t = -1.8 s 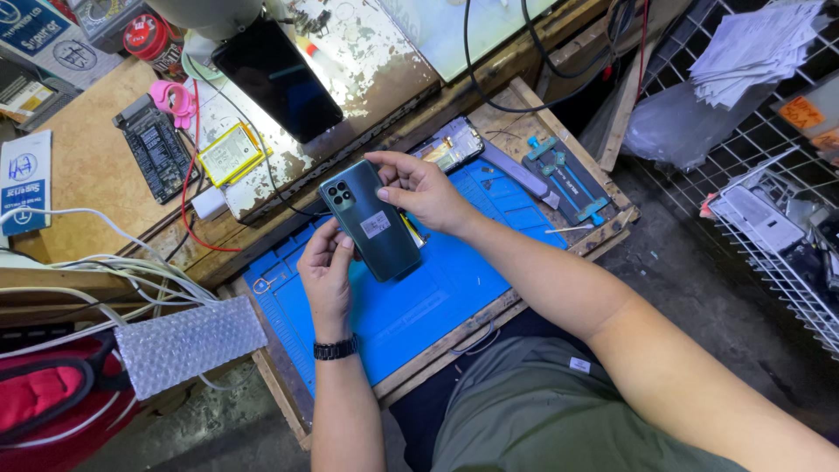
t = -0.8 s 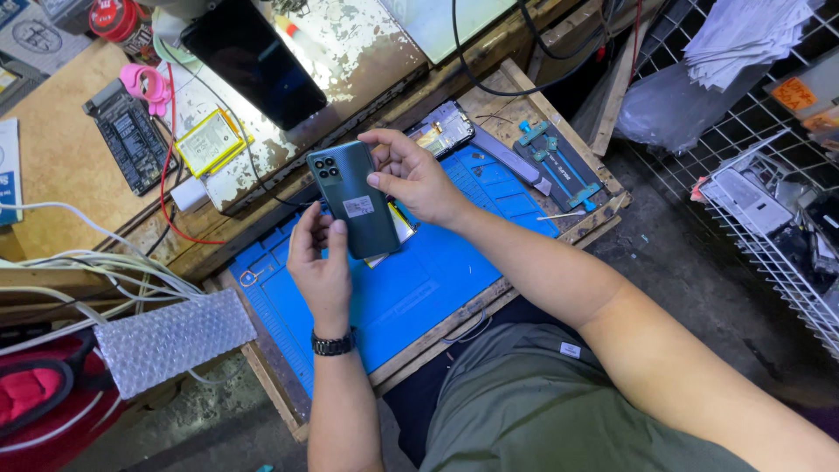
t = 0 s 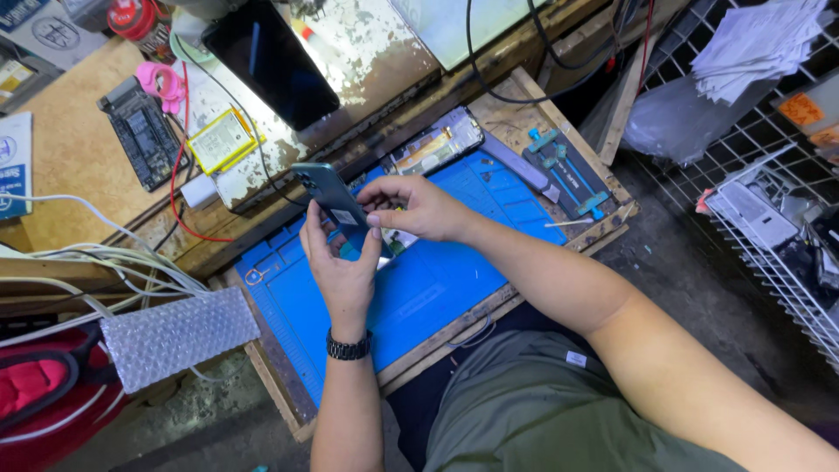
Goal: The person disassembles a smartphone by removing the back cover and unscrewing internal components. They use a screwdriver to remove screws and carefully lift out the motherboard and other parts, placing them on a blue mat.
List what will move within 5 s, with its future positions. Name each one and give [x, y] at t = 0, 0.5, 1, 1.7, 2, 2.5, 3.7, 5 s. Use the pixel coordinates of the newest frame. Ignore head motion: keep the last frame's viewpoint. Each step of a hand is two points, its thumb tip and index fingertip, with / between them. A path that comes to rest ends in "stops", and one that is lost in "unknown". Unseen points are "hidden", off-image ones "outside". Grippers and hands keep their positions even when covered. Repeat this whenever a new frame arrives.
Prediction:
teal phone back cover with white sticker: [336, 206] [332, 206] [336, 204] [335, 202] [335, 196] [334, 201] [343, 201] [367, 202]
phone midframe with camera lenses: [341, 201] [338, 202] [342, 201] [340, 200] [340, 194] [343, 200] [350, 200] [387, 198]
left hand: [378, 229]/[315, 199] [376, 234]/[314, 200] [376, 233]/[315, 199] [373, 232]/[314, 198] [373, 232]/[314, 196] [372, 235]/[314, 198] [377, 236]/[321, 199] [389, 239]/[356, 192]
right hand: [373, 221]/[358, 203] [376, 221]/[363, 214] [374, 223]/[365, 221] [372, 221]/[365, 219] [372, 218]/[365, 216] [371, 221]/[365, 219] [378, 227]/[369, 222] [395, 167]/[384, 155]

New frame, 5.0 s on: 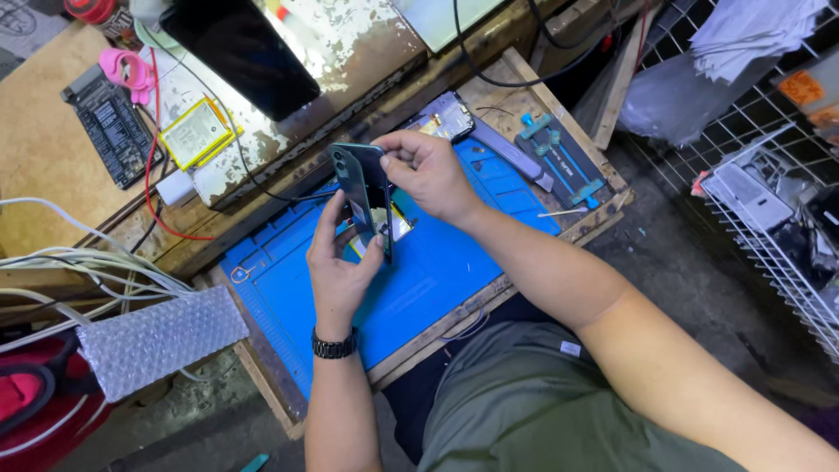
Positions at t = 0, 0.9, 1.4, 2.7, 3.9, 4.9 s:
teal phone back cover with white sticker: [355, 199] [318, 206] [290, 224] [316, 331] stops
phone midframe with camera lenses: [376, 194] [367, 184] [363, 178] [368, 199] [336, 223] [328, 222]
phone display assembly with orange flex cable: [437, 122] [437, 122] [437, 122] [437, 122] [433, 147] [437, 144]
left hand: [379, 237]/[344, 189] [359, 235]/[300, 196] [331, 246]/[256, 218] [406, 235]/[337, 202] [319, 256]/[340, 194] [321, 259]/[329, 199]
right hand: [383, 162]/[372, 149] [389, 146]/[380, 134] [395, 137]/[388, 130] [391, 163]/[380, 151] [468, 121]/[473, 99] [469, 98]/[460, 76]

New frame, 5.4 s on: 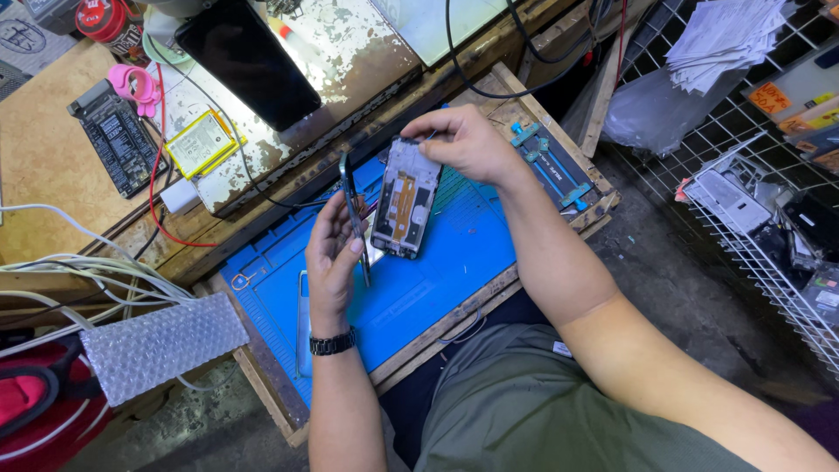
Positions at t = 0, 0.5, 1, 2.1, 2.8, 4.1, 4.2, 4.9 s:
phone midframe with camera lenses: [355, 218] [377, 208] [378, 206] [363, 218] [357, 216] [353, 215] stops
phone display assembly with orange flex cable: [406, 197] [392, 210] [392, 211] [374, 219] [373, 212] [370, 213] [368, 211] [366, 206]
left hand: [360, 240]/[341, 192] [396, 237]/[348, 190] [393, 239]/[344, 193] [373, 232]/[344, 202] [364, 229]/[341, 213] [363, 226]/[343, 215] stops
right hand: [421, 149]/[405, 133] [400, 166]/[385, 156] [401, 171]/[384, 158] [396, 199]/[363, 153] [380, 205]/[356, 150] [387, 211]/[361, 154] [386, 213]/[361, 154] [378, 200]/[364, 153]

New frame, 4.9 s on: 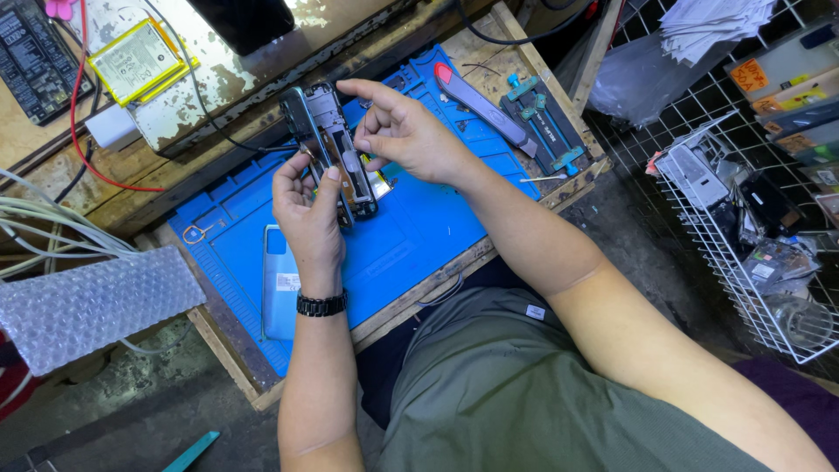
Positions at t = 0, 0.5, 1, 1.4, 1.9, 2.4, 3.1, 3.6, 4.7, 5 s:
right hand: [359, 145]/[343, 85] [363, 170]/[335, 92] [355, 175]/[325, 106] [366, 181]/[323, 107] [359, 177]/[320, 107] [362, 176]/[319, 110] [361, 172]/[324, 94] [356, 171]/[320, 99] [352, 166]/[324, 94] [353, 165]/[327, 90]

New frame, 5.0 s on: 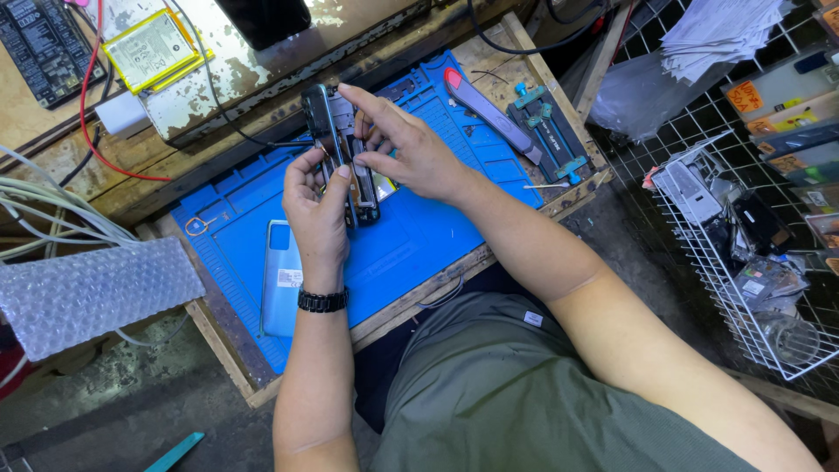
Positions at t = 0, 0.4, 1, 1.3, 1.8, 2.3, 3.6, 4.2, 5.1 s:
phone midframe with camera lenses: [330, 153] [333, 153] [339, 155] [342, 155] [347, 155] [354, 159] [357, 146] [363, 160] [362, 160]
phone display assembly with orange flex cable: [354, 153] [354, 154] [361, 156] [364, 156] [368, 159] [370, 164] [358, 155] [364, 166] [363, 166]
left hand: [344, 168]/[324, 149] [348, 167]/[327, 148] [352, 170]/[332, 148] [356, 171]/[334, 148] [360, 171]/[340, 148] [367, 176]/[342, 148] [386, 179]/[330, 136] [336, 164]/[336, 146] [343, 172]/[325, 137]
right hand: [363, 163]/[345, 87] [363, 164]/[353, 79] [365, 156]/[364, 60] [368, 147]/[370, 55] [369, 138]/[368, 62] [371, 126]/[366, 73] [376, 114]/[362, 83] [379, 112]/[365, 83] [367, 137]/[356, 85]

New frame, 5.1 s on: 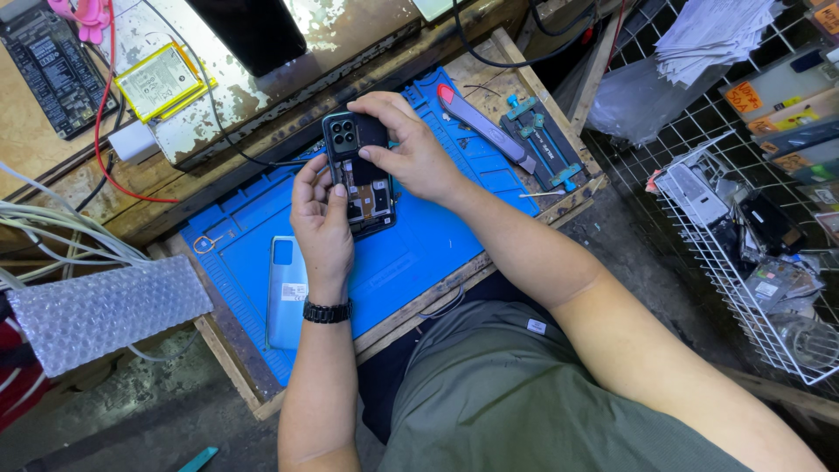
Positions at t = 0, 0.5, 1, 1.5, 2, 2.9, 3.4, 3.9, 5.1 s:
phone midframe with camera lenses: [359, 174] [359, 172] [356, 173] [357, 174] [358, 178] [351, 184] [347, 192] [350, 191] [365, 195]
phone display assembly with orange flex cable: [361, 180] [360, 177] [358, 178] [360, 179] [361, 183] [356, 194] [347, 189] [347, 187] [369, 201]
left hand: [343, 186]/[325, 154] [342, 184]/[325, 151] [339, 184]/[324, 155] [338, 182]/[322, 155] [335, 182]/[323, 159] [322, 191]/[305, 173] [331, 210]/[312, 194] [336, 208]/[319, 195] [323, 196]/[319, 188]
right hand: [363, 153]/[350, 105] [363, 152]/[350, 105] [363, 153]/[348, 108] [360, 154]/[345, 105] [363, 155]/[347, 105] [368, 154]/[349, 125] [373, 181]/[350, 160] [376, 181]/[357, 165] [369, 160]/[352, 151]

